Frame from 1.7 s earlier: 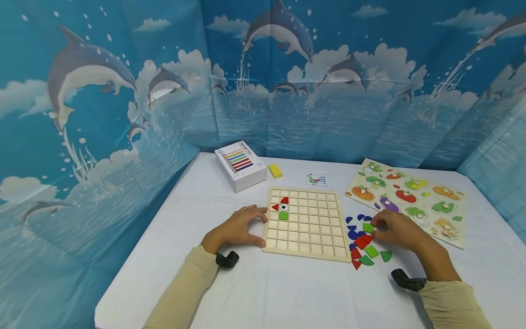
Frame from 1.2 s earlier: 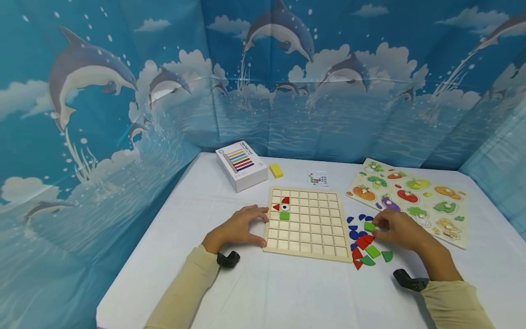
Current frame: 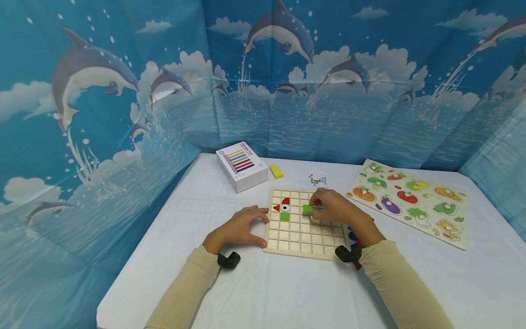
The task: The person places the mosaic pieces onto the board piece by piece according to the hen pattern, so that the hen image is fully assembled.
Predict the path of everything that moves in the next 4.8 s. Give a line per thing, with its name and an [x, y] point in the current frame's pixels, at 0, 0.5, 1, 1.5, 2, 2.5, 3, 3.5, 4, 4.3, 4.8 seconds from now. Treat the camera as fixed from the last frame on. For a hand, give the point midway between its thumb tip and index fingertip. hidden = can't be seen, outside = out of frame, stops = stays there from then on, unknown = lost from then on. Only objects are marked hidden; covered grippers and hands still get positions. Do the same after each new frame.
light green square tile: [308, 209] [287, 222] stops
right hand: [319, 211] [298, 223] [295, 226] [295, 227] [301, 224] [365, 240] [393, 258] [391, 249] stops

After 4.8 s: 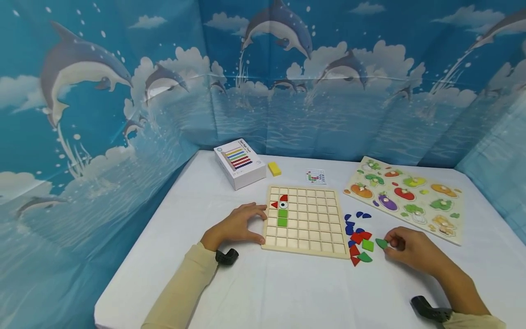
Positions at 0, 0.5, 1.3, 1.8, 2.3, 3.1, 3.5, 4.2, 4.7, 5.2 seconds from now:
dark green quarter-circle tile: [381, 243] [380, 238] [306, 209] [285, 224] [282, 231] stops
right hand: [390, 248] [389, 242] [317, 212] [296, 226] [294, 234] [293, 234] [293, 234] [293, 234] [293, 234] [298, 234]

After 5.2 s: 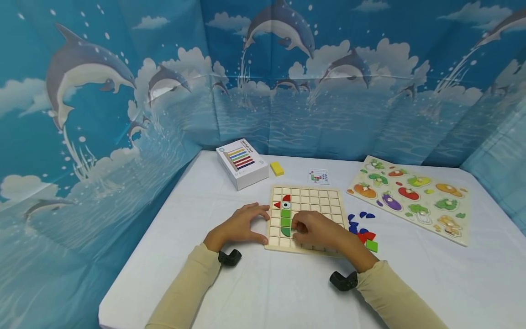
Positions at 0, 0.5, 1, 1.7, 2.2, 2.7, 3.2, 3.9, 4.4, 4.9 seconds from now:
light green square tile: [372, 246] [371, 246] [371, 245] [372, 245] [372, 245] [372, 244] [372, 244] [369, 239] [359, 231] [328, 221]
right hand: [301, 234] [349, 229] [380, 249] [384, 251] [381, 249] [382, 250] [382, 248] [378, 244] [370, 236] [339, 224]

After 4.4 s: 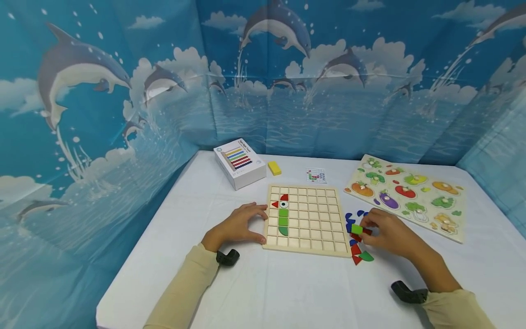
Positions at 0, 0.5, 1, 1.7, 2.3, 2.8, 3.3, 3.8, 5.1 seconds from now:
light green square tile: [357, 229] [326, 220] [299, 228] [294, 232] stops
right hand: [367, 234] [337, 223] [309, 230] [305, 234] [305, 234] [305, 234] [305, 234] [345, 240] [371, 253]

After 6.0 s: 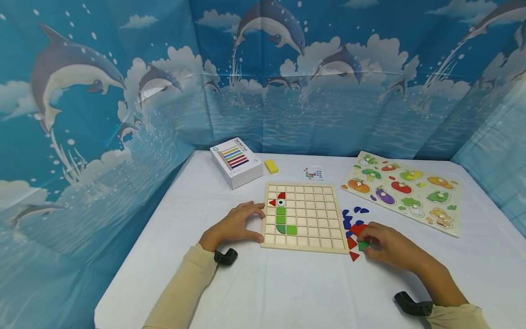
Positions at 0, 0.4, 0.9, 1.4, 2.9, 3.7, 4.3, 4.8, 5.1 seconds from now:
dark green quarter-circle tile: [363, 245] [363, 246] [361, 242] [342, 227] [301, 231] stops
right hand: [367, 248] [368, 249] [366, 245] [348, 230] [307, 232] [308, 230] [340, 216] [369, 233] [367, 251]

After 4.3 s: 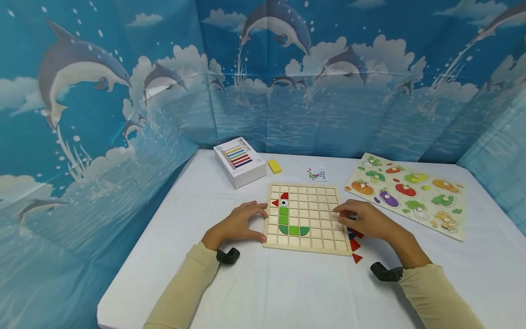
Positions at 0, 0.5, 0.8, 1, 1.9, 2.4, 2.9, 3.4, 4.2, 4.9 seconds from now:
red triangle tile: [357, 259] [357, 259] [357, 259] [357, 257] [362, 249] [363, 251] [363, 251] [364, 250] [341, 237] [306, 230]
right hand: [344, 217] [373, 235] [371, 253] [368, 260] [370, 250] [372, 252] [371, 252] [373, 251] [351, 239] [316, 232]

